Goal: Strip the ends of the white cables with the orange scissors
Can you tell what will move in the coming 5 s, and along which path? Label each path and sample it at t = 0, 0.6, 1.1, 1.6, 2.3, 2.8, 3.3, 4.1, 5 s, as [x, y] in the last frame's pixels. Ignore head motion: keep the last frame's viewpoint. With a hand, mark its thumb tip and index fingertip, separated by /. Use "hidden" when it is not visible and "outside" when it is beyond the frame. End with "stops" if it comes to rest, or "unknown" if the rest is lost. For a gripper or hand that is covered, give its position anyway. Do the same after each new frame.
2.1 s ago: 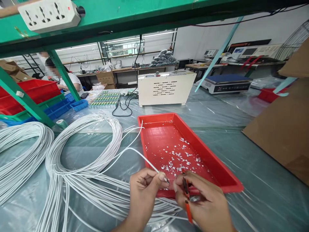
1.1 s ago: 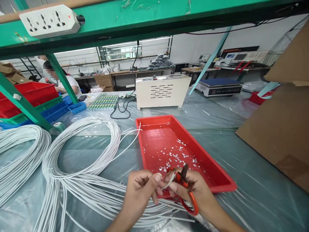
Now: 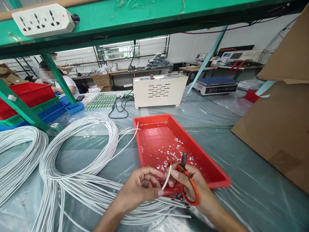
orange-handled scissors: [186, 179] [197, 173] [197, 174] [198, 176] [194, 181] [193, 184] [190, 185] stops
coiled bundle of white cables: [111, 146] [111, 146] [111, 146] [111, 146] [107, 149] hidden hidden [127, 157] [127, 156]
left hand: [166, 195]/[165, 181] [145, 179]/[150, 174] [145, 219]/[140, 227] [139, 182]/[138, 182] [109, 144]/[106, 143] unknown
right hand: [171, 171]/[169, 172] [181, 162]/[180, 166] [180, 166]/[180, 166] [181, 167]/[181, 168] [175, 176]/[177, 175] [174, 179]/[175, 178] [174, 176]/[173, 179] stops

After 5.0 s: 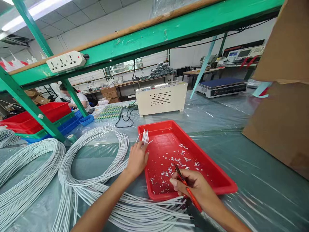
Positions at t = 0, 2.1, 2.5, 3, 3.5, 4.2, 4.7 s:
orange-handled scissors: [187, 188] [198, 189] [197, 189] [198, 190] [190, 182] [190, 185] [189, 186]
single white cable: hidden hidden hidden [146, 151] [159, 171] [160, 174] [159, 174]
right hand: [170, 180]/[173, 184] [179, 178]/[179, 181] [179, 179]/[180, 182] [178, 178]/[179, 183] [177, 172]/[190, 181] [178, 178]/[195, 187] [176, 180]/[196, 188]

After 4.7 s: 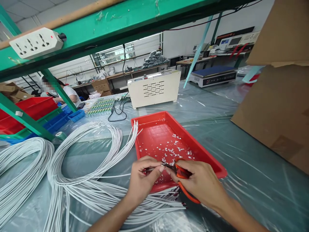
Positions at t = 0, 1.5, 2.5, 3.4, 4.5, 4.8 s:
orange-handled scissors: [182, 177] [182, 176] [183, 196] [182, 196] [180, 196] [180, 195]
single white cable: [152, 168] [153, 165] [141, 156] stops
left hand: [163, 167]/[166, 169] [164, 166]/[173, 176] [148, 157]/[149, 166] [148, 158]/[151, 165] [148, 158]/[153, 162] [147, 157]/[152, 161]
right hand: [169, 172]/[189, 178] [177, 172]/[170, 170] [165, 190]/[173, 214] [163, 185]/[172, 212] [161, 190]/[170, 206] [162, 189]/[170, 205]

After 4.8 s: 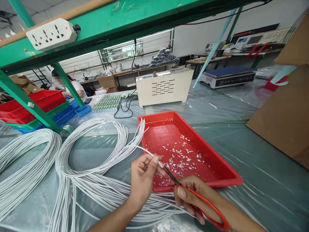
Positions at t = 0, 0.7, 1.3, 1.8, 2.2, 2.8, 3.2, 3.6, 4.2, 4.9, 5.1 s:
orange-handled scissors: [192, 198] [186, 197] [192, 188] [191, 187] [191, 186] [189, 188] [187, 190] [196, 185] [188, 181] [190, 185] [192, 181]
single white cable: [152, 155] [152, 154] [156, 163] [159, 168] [159, 168] [160, 171] [160, 172] [157, 163] [156, 161] [160, 163] [161, 164]
left hand: [158, 156]/[163, 161] [159, 156]/[164, 161] [166, 166]/[169, 170] [169, 169]/[172, 170] [169, 171]/[172, 171] [171, 172]/[174, 174] [172, 172]/[175, 176] [166, 163]/[170, 164] [167, 163]/[168, 169] [174, 167]/[180, 171] [173, 167]/[177, 167]
right hand: [173, 190]/[180, 207] [165, 195]/[185, 199] [172, 176]/[176, 179] [173, 176]/[177, 179] [174, 175]/[177, 177] [178, 177]/[177, 179] [176, 182]/[176, 186] [181, 173]/[183, 178] [179, 174]/[174, 169] [180, 177]/[183, 185] [177, 175]/[179, 182]

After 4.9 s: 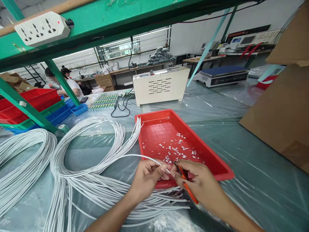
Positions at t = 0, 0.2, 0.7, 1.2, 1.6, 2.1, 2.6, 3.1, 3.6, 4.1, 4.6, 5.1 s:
orange-handled scissors: [185, 182] [187, 178] [191, 182] [188, 194] [186, 193] [185, 193] [188, 188] [181, 186] [182, 186] [180, 168] [189, 179] [177, 187]
single white cable: [156, 162] [157, 162] [151, 156] [148, 153] [148, 153] [147, 153] [148, 154] [154, 159] [155, 160] [153, 160] [151, 158] [155, 158]
left hand: [169, 165]/[175, 169] [169, 165]/[173, 165] [157, 157]/[161, 151] [153, 155]/[156, 147] [154, 155]/[156, 148] [153, 154]/[155, 148] [154, 156]/[156, 151] [164, 163]/[166, 160] [166, 166]/[171, 163] [161, 161]/[164, 167] [158, 158]/[160, 166] [160, 162]/[164, 158]
right hand: [176, 175]/[179, 182] [173, 172]/[175, 179] [174, 175]/[175, 182] [177, 184]/[183, 211] [173, 180]/[179, 209] [171, 183]/[176, 206] [170, 177]/[178, 191] [172, 178]/[171, 185] [175, 182]/[178, 187] [178, 165]/[182, 170] [170, 168]/[174, 174] [176, 182]/[168, 183]

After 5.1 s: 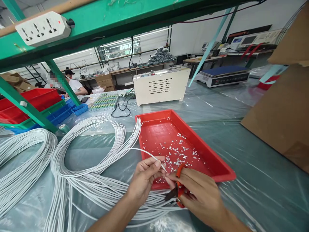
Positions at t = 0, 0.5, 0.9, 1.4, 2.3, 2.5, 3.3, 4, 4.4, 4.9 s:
orange-handled scissors: [178, 188] [187, 200] [187, 200] [186, 198] [177, 196] [174, 193] [184, 183] [182, 186] stops
single white cable: [155, 159] [149, 153] [149, 153] [150, 152] [149, 153] [148, 153] [154, 161] [155, 168] stops
left hand: [161, 162]/[164, 159] [153, 157]/[157, 149] [154, 158]/[158, 148] [154, 159]/[158, 148] [154, 158]/[157, 148] [153, 159]/[157, 148] [162, 166]/[168, 162] [163, 170]/[168, 168] [166, 172]/[170, 170] [166, 170]/[167, 170]
right hand: [177, 182]/[168, 184] [171, 184]/[180, 212] [167, 186]/[179, 213] [168, 183]/[180, 213] [158, 191]/[178, 198] [160, 188]/[178, 195] [168, 175]/[170, 177] [172, 175]/[172, 178] [174, 175]/[173, 177] [175, 177]/[174, 181]

